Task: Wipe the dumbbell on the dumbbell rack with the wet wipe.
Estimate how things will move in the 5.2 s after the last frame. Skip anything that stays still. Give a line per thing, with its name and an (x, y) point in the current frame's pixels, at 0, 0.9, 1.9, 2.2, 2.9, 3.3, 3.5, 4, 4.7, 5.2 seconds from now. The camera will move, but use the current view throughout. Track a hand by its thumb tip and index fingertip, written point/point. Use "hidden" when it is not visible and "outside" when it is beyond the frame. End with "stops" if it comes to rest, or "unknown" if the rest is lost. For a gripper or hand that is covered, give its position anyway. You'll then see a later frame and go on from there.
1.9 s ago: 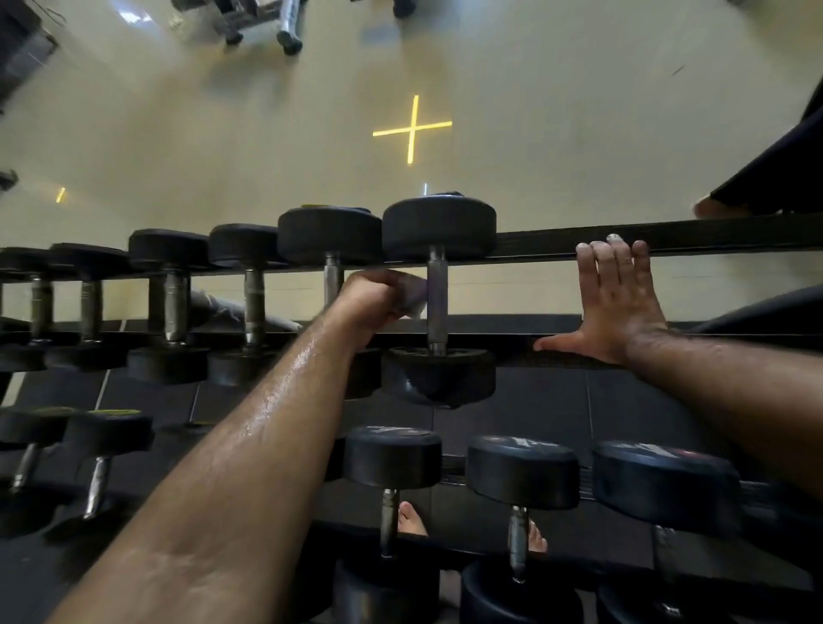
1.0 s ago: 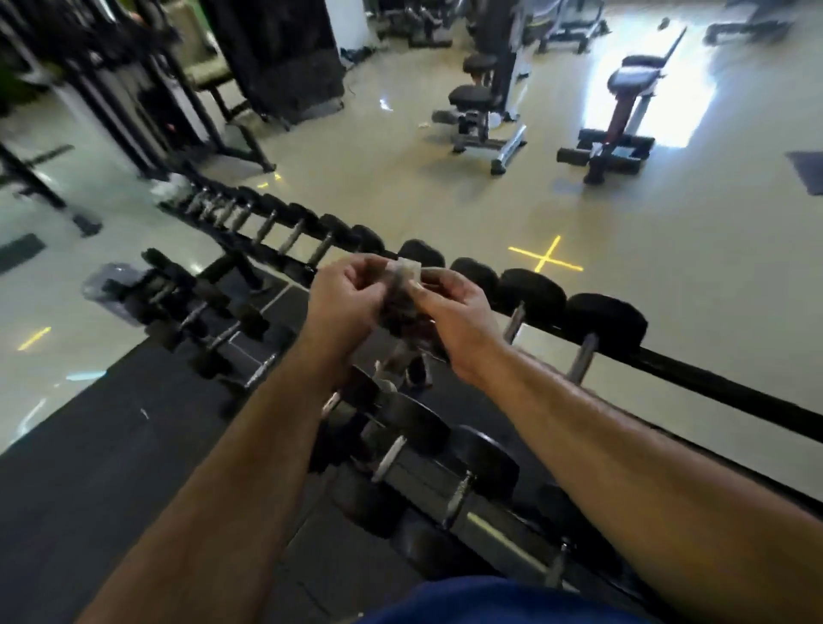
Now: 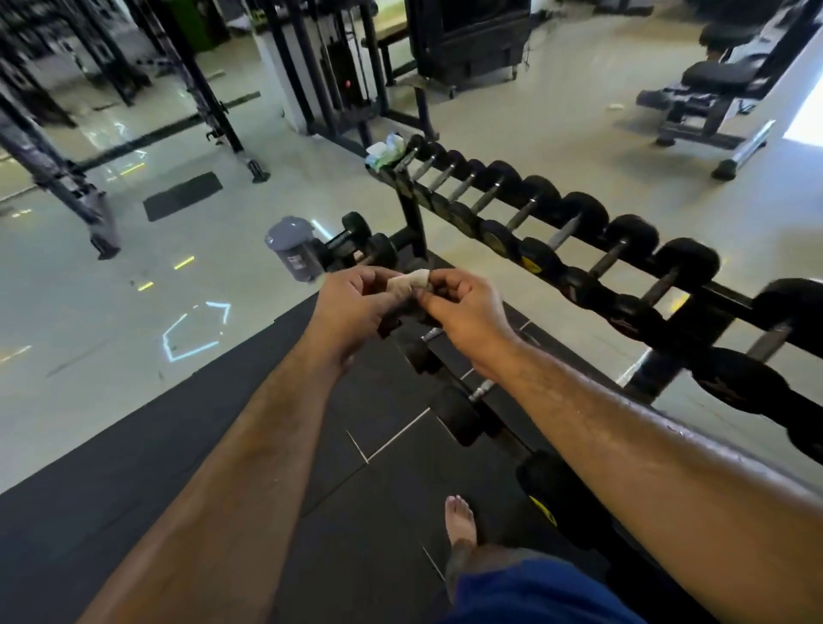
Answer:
crumpled white wet wipe: (408, 284) (222, 160) (331, 221) (338, 228) (339, 241) (338, 241) (337, 241) (341, 227) (337, 236) (327, 244)
left hand: (408, 288)/(407, 281) (221, 155)/(221, 165) (331, 215)/(333, 218) (336, 225)/(341, 227) (335, 241)/(340, 243) (336, 244)/(341, 244) (338, 238)/(340, 240) (339, 225)/(343, 226) (334, 237)/(338, 236) (325, 244)/(328, 244)
right hand: (418, 294)/(418, 277) (274, 188)/(281, 187) (343, 243)/(370, 251) (335, 243)/(367, 248) (328, 245)/(362, 252) stops

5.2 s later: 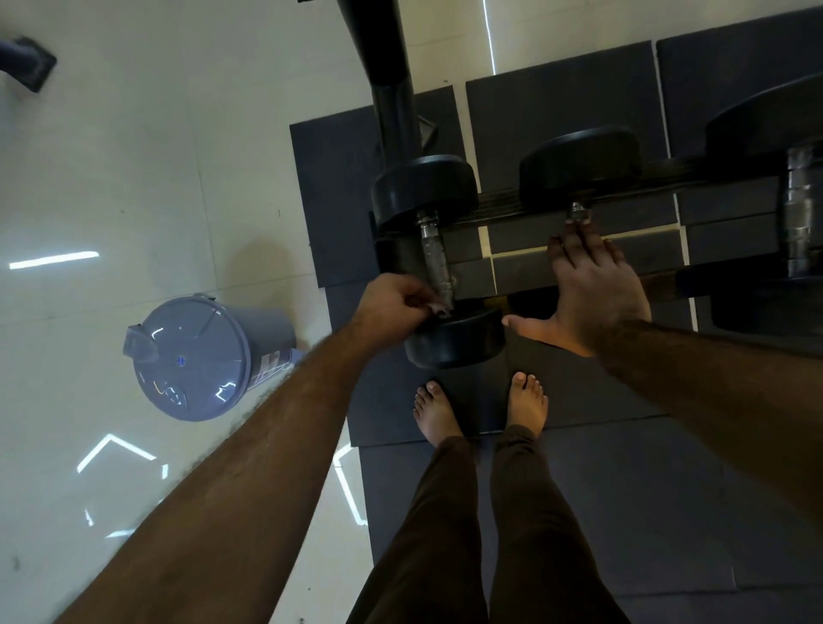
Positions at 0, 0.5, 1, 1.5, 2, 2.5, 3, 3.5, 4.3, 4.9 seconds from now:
crumpled white wet wipe: (436, 306) (434, 285) (413, 265) (417, 258) (451, 268) (423, 240) (453, 272) (562, 292) hidden hidden
left hand: (431, 310)/(436, 301) (427, 303)/(435, 294) (403, 274)/(418, 259) (418, 269)/(432, 249) (440, 288)/(454, 276) (414, 255)/(419, 237) (441, 283)/(453, 262) (552, 251)/(555, 277) unknown
right hand: (500, 315)/(558, 234) (500, 314)/(556, 233) (500, 317)/(555, 234) (501, 316)/(555, 236) (501, 316)/(556, 235) (503, 317)/(557, 234) (504, 318)/(554, 236) (578, 233)/(548, 269) unknown

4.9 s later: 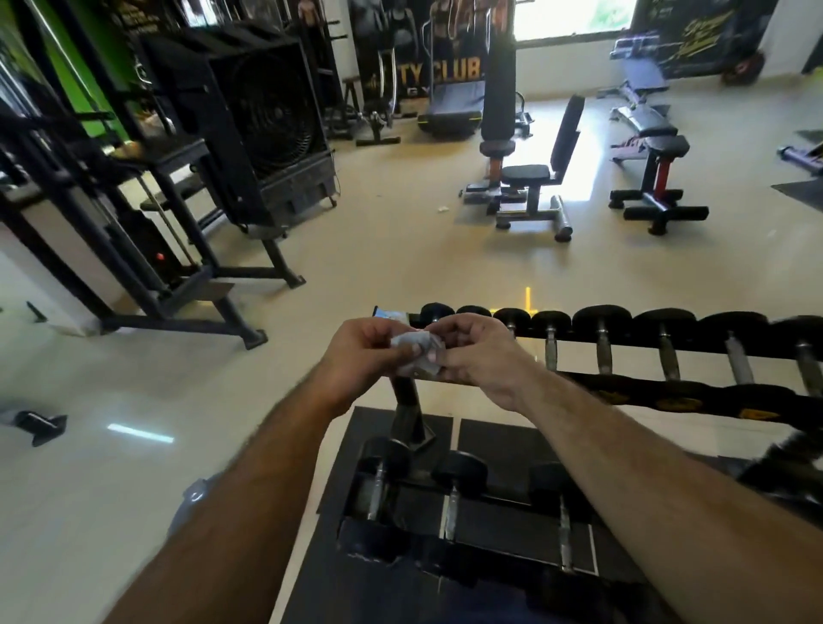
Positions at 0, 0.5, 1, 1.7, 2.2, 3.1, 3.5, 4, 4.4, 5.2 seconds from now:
crumpled white wet wipe: (419, 351) (422, 355) (428, 461) (457, 505) (461, 500) (442, 524) (471, 543) (450, 494) (459, 499) (435, 513)
left hand: (416, 347)/(422, 341) (418, 350)/(421, 350) (430, 457)/(428, 454) (457, 499)/(460, 497) (455, 500)/(459, 502) (433, 524)/(435, 526) (463, 532)/(473, 536) (447, 499)/(451, 499) (452, 499)/(457, 496) (434, 515)/(441, 509)
right hand: (432, 364)/(429, 336) (450, 351)/(446, 347) (510, 503)/(529, 490) (510, 521)/(560, 506) (502, 527)/(553, 500) (500, 531)/(554, 505) stops

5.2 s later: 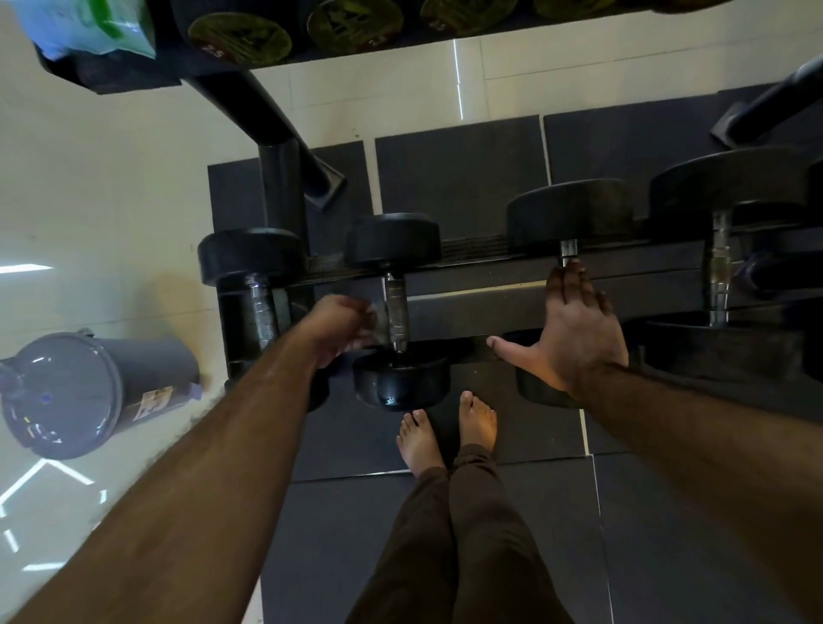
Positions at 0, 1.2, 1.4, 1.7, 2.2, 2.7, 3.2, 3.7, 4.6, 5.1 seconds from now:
crumpled white wet wipe: (372, 323) (364, 314) (415, 302) (515, 305) (574, 289) (567, 287) (592, 281) (601, 334) (600, 335) (572, 309)
left hand: (371, 324)/(379, 316) (350, 326)/(370, 314) (397, 321)/(421, 304) (509, 316)/(519, 296) (580, 293)/(578, 301) (564, 294)/(560, 280) (582, 296)/(590, 288) (587, 324)/(590, 327) (597, 327)/(597, 325) (571, 309)/(575, 303)
right hand: (488, 338)/(561, 265) (486, 339)/(561, 271) (494, 343)/(551, 277) (617, 322)/(658, 260) (703, 316)/(765, 245) (680, 320)/(725, 285) (674, 323)/(722, 289) (667, 323)/(720, 286) (665, 322)/(711, 277) (666, 325)/(710, 278)

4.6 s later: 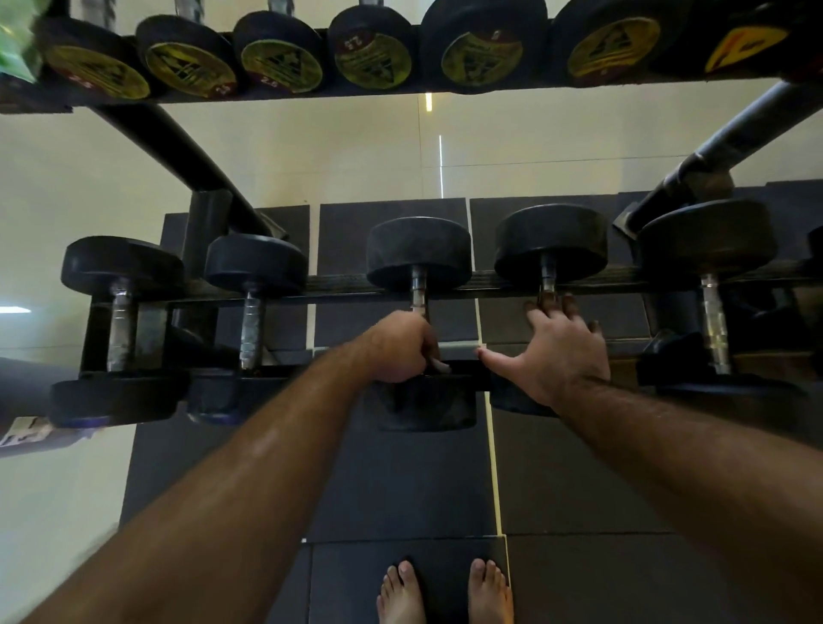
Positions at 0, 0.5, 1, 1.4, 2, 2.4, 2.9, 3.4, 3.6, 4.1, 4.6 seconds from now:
crumpled white wet wipe: (436, 364) (409, 336) (393, 313) (390, 322) (414, 326) (409, 353) (422, 286) (555, 303) (584, 300) (571, 287) (574, 288)
left hand: (432, 356)/(435, 355) (408, 337)/(412, 330) (392, 318)/(395, 310) (383, 321)/(387, 315) (413, 338)/(431, 327) (408, 362)/(427, 364) (409, 310)/(429, 282) (555, 311)/(552, 307) (580, 301)/(586, 297) (574, 292)/(573, 277) (556, 309)/(564, 311)
right hand: (470, 345)/(531, 313) (471, 347)/(530, 314) (472, 348)/(530, 298) (472, 350)/(530, 299) (471, 349)/(530, 300) (468, 349)/(530, 302) (473, 353)/(527, 301) (678, 345)/(703, 292) (687, 359)/(711, 308) (688, 369)/(703, 309) (678, 375)/(695, 317)

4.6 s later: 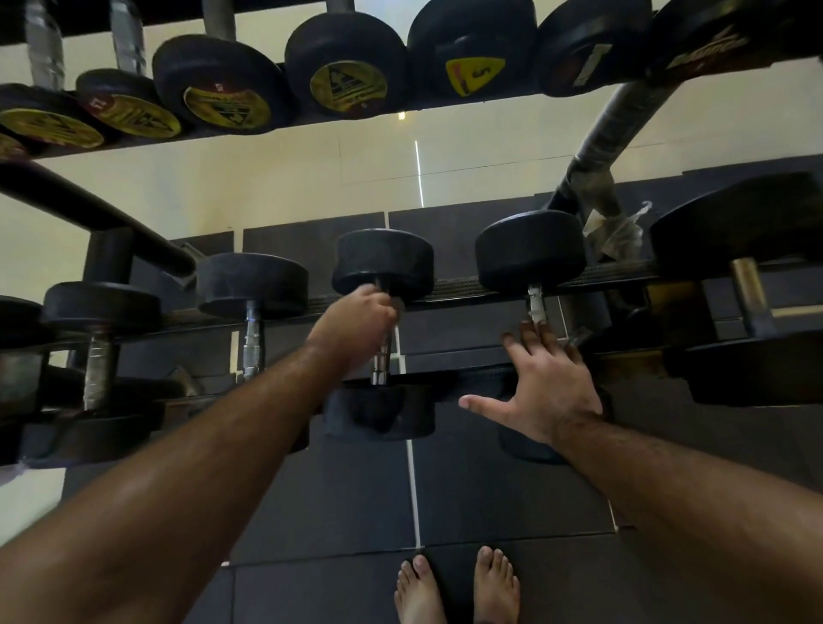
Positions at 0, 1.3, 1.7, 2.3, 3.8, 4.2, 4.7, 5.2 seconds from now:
crumpled white wet wipe: (393, 309) (399, 336) (369, 353) (391, 351) (365, 362) (363, 362) (354, 333) (469, 326)
left hand: (373, 331)/(387, 331) (380, 332)/(393, 337) (366, 341)/(385, 348) (389, 349)/(397, 346) (347, 365)/(368, 367) (339, 367)/(361, 370) (330, 344)/(354, 334) (452, 347)/(475, 321)
right hand: (457, 393)/(509, 328) (454, 391)/(523, 321) (456, 390)/(522, 322) (456, 389)/(522, 323) (458, 390)/(523, 326) (458, 391)/(522, 329) (458, 391)/(519, 332) (514, 392)/(536, 338)

